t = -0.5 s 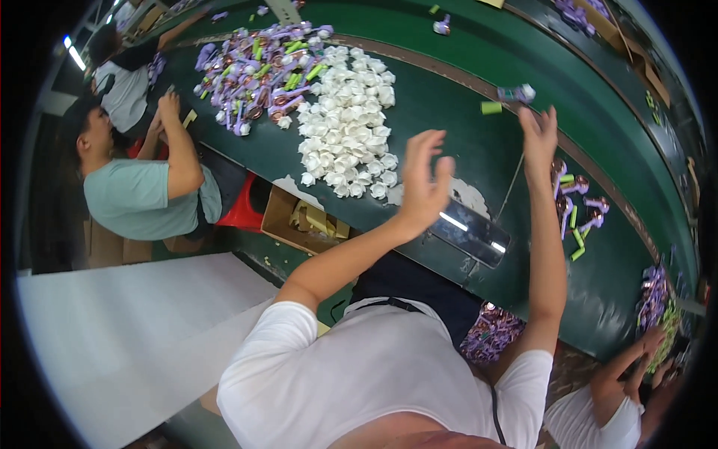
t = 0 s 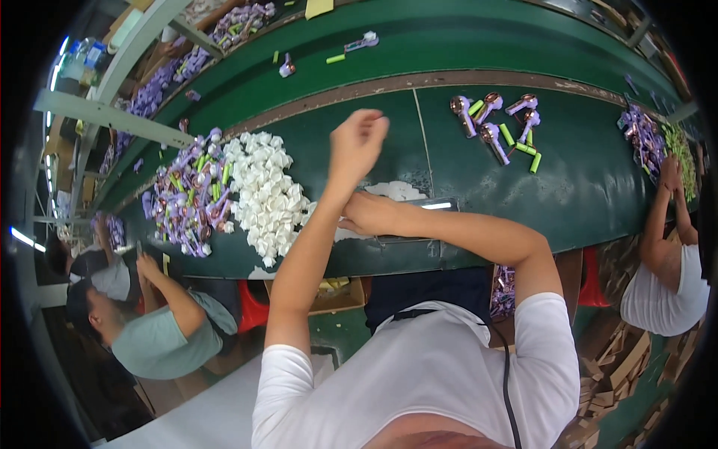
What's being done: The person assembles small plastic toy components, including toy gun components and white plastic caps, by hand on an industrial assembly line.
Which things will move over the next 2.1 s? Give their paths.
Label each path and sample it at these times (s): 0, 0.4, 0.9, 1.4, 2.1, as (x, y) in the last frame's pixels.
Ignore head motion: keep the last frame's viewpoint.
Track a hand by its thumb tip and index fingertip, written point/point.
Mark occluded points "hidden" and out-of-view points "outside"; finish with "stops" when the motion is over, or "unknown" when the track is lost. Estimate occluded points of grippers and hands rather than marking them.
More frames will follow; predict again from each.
purple toy body with copper dome: (462, 113) (449, 108) (362, 87) (380, 125) (382, 145)
white plastic cap: hidden hidden (367, 187) (396, 123) (395, 146)
green battery: (476, 108) (476, 108) (393, 110) (400, 191) (400, 191)
left hand: (384, 122)/(380, 118) (463, 105)/(449, 96) (378, 92)/(369, 74) (406, 147)/(403, 112) (404, 155)/(394, 133)
right hand: (346, 227)/(338, 212) (345, 187)/(342, 174) (369, 194)/(363, 177) (400, 137)/(398, 114) (399, 145)/(390, 127)

